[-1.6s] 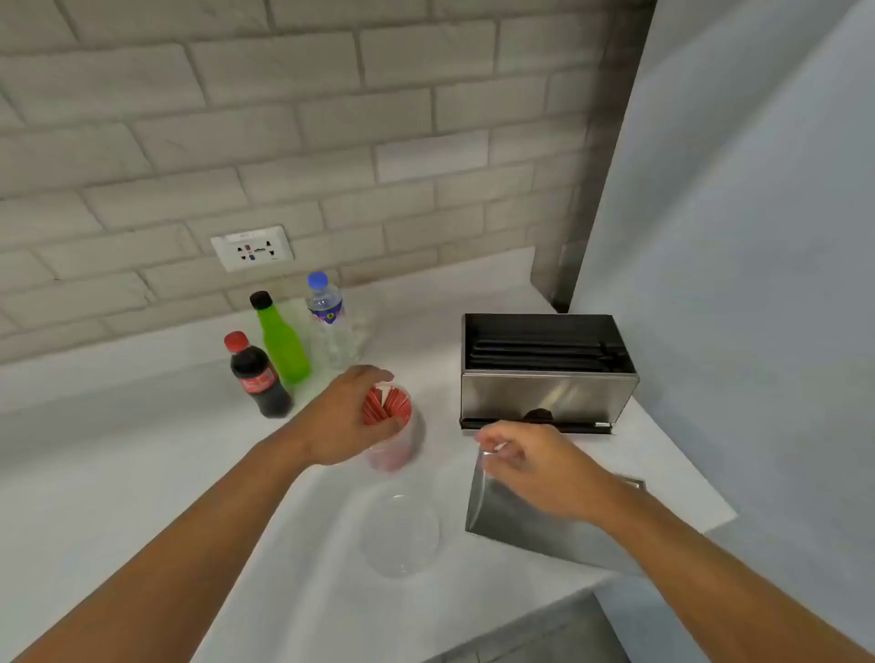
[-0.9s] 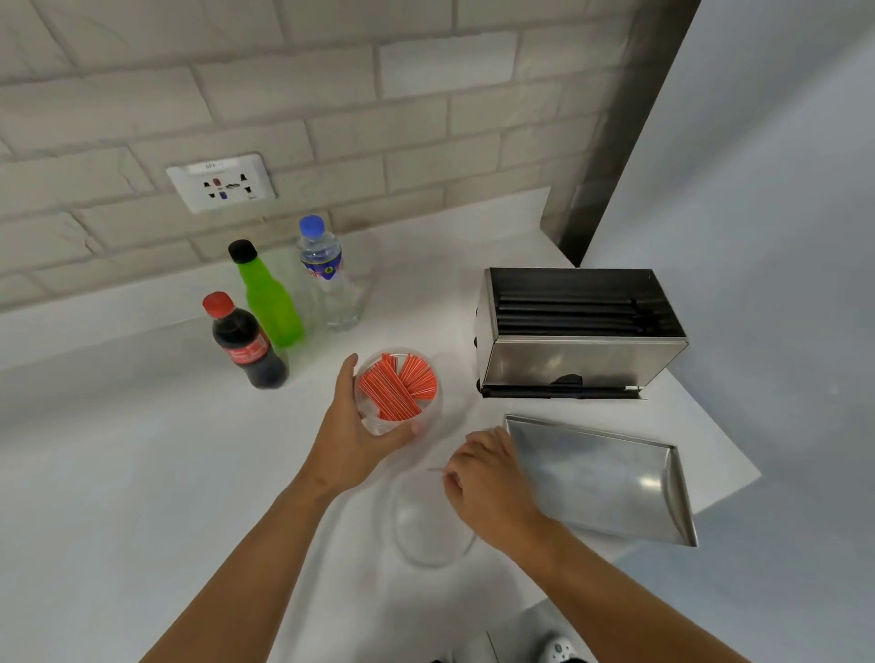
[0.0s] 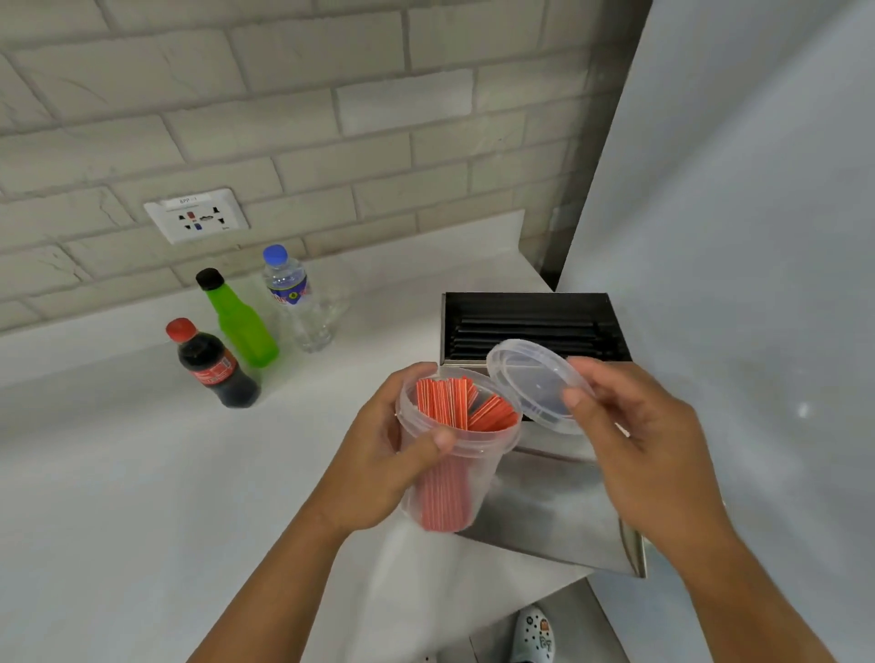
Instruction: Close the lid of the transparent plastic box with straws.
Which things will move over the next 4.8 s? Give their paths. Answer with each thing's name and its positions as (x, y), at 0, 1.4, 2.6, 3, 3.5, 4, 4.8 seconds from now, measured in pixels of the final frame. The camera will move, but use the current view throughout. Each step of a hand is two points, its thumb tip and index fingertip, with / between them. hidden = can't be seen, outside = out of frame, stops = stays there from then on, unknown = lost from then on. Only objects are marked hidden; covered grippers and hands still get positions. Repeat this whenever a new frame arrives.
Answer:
clear plastic container with red straws: (454, 454) (522, 466) (529, 439) (524, 423) (519, 403) (507, 400) (491, 392)
round clear plastic lid: (539, 385) (551, 403) (579, 390) (581, 391) (583, 388) (550, 363) (523, 339)
left hand: (459, 417)/(449, 362) (511, 388)/(516, 368) (502, 376)/(531, 373) (459, 369)/(495, 373) (502, 375)/(495, 367) (460, 356)/(494, 367) (443, 355)/(482, 371)
right hand: (576, 391)/(562, 360) (558, 440)/(546, 399) (542, 410)/(540, 336) (553, 405)/(548, 330) (556, 378)/(555, 325) (521, 387)/(522, 306) (536, 370)/(529, 309)

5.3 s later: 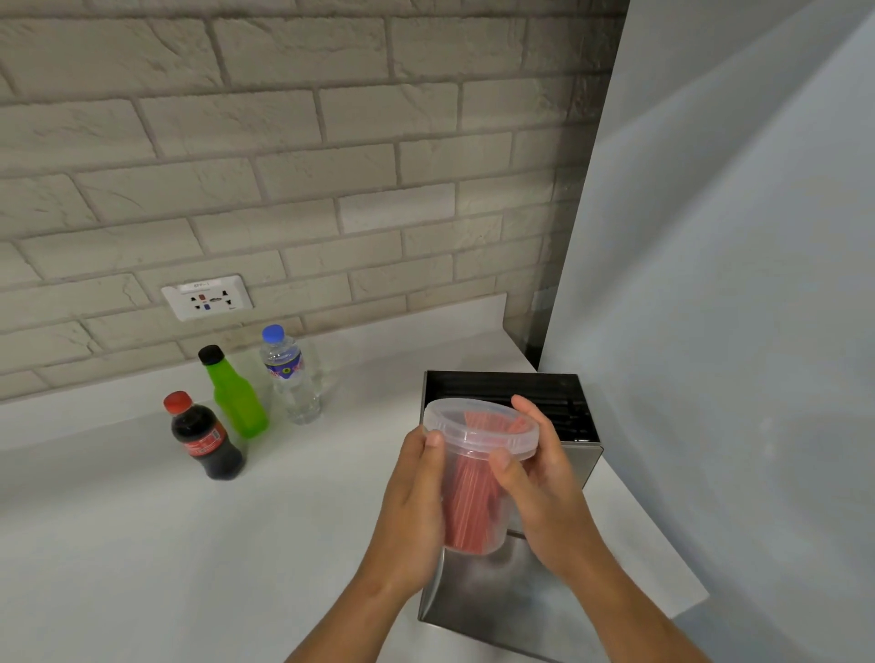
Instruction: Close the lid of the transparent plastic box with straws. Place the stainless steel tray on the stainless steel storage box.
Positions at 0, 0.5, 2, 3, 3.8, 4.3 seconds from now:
clear plastic container with red straws: (476, 484) (474, 487) (430, 497) (318, 529) (310, 518) (310, 518)
round clear plastic lid: (480, 425) (471, 428) (431, 466) (317, 512) (307, 512) (307, 512)
left hand: (434, 428)/(466, 420) (449, 427)/(446, 399) (392, 452)/(425, 455) (279, 502)/(288, 495) (405, 502)/(410, 482) (473, 574)/(456, 534)
right hand: (490, 449)/(509, 393) (512, 430)/(501, 396) (474, 449)/(445, 464) (347, 513)/(341, 512) (517, 516)/(519, 498) (570, 568)/(594, 544)

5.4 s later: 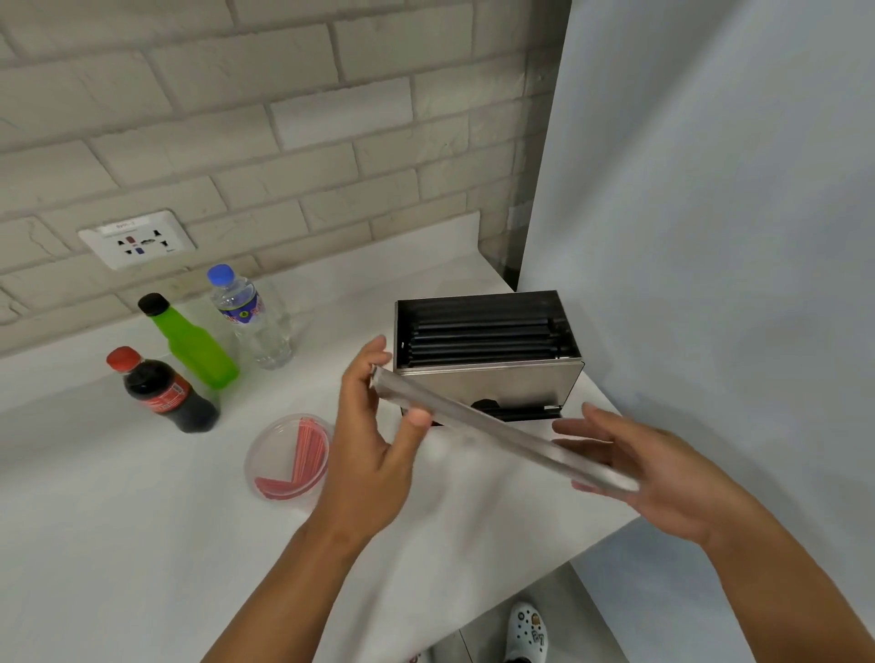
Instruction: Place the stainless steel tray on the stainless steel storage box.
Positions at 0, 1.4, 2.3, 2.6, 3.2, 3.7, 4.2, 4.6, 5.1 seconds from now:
stainless steel tray: (503, 431) (484, 336) (475, 315) (475, 317) (485, 315) (493, 317) (500, 320) (495, 321) (490, 323)
left hand: (418, 406)/(395, 354) (420, 343)/(406, 362) (415, 324)/(403, 359) (432, 336)/(415, 338) (462, 356)/(426, 309) (511, 359)/(507, 287) (521, 362)/(524, 289) (524, 373)/(529, 317) (520, 368)/(535, 347)
right hand: (588, 416)/(553, 430) (562, 321)/(565, 340) (536, 298)/(551, 325) (533, 308)/(551, 315) (538, 362)/(553, 300) (557, 355)/(562, 310) (563, 360)/(568, 314) (574, 358)/(570, 327) (572, 370)/(569, 349)

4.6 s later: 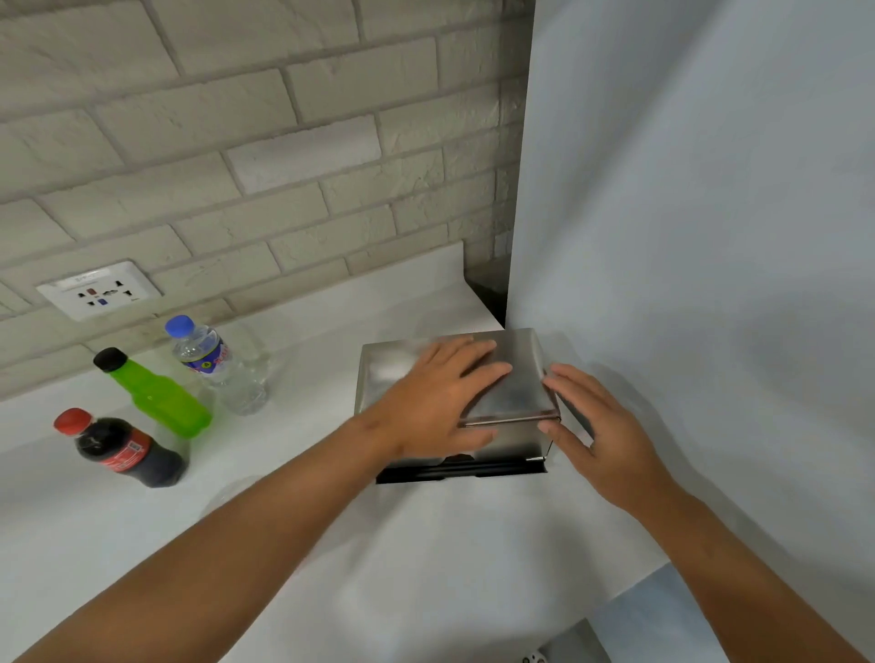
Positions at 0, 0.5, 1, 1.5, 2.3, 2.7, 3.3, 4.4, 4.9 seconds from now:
stainless steel tray: (455, 379) (452, 380) (458, 379) (446, 380) (453, 379) (447, 381) (430, 358) (405, 279) (406, 269)
stainless steel storage box: (462, 443) (462, 443) (462, 443) (462, 443) (462, 443) (458, 442) (450, 419) (425, 334) (425, 323)
left hand: (493, 431)/(500, 367) (490, 424)/(506, 401) (459, 372)/(457, 346) (391, 386)/(402, 363) (356, 407)/(355, 380) (390, 420)/(360, 368) (397, 399)/(364, 349) (382, 312)/(344, 284) (382, 300)/(345, 275)
right hand: (547, 415)/(544, 378) (547, 427)/(545, 401) (514, 370)/(512, 341) (483, 370)/(478, 353) (409, 392)/(404, 359) (482, 407)/(520, 350) (461, 383)/(505, 310) (429, 293)/(459, 243) (428, 284)/(461, 236)

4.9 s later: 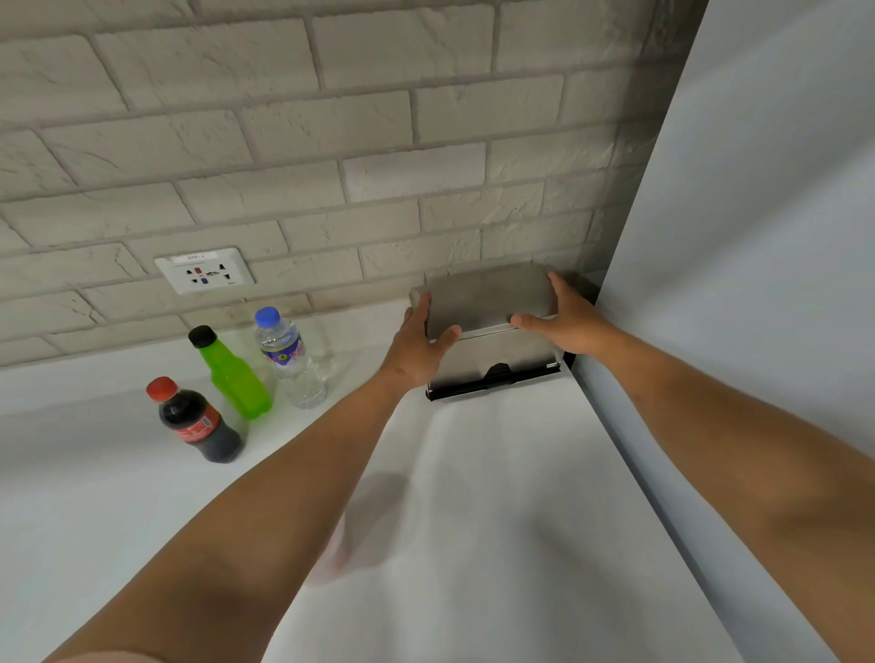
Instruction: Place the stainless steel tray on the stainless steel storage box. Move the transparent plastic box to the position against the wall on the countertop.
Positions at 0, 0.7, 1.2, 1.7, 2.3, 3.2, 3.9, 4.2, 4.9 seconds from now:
clear plastic container with red straws: (330, 554) (330, 554) (330, 554) (330, 554) (330, 554) (330, 554) (139, 634) (159, 609) (297, 437)
round clear plastic lid: (296, 553) (296, 553) (296, 553) (296, 553) (296, 553) (296, 553) (176, 593) (188, 578) (308, 414)
left hand: (459, 326)/(426, 293) (458, 326)/(426, 292) (457, 327)/(425, 292) (447, 329)/(422, 295) (448, 329)/(424, 295) (404, 366)/(408, 350) (264, 549)/(288, 475) (270, 562)/(290, 479) (344, 412)/(336, 376)
right hand: (509, 318)/(547, 273) (509, 316)/(548, 274) (508, 317)/(548, 275) (527, 319)/(562, 290) (527, 318)/(559, 290) (507, 369)/(523, 332) (316, 589)/(338, 514) (292, 580)/(328, 508) (369, 431)/(388, 402)

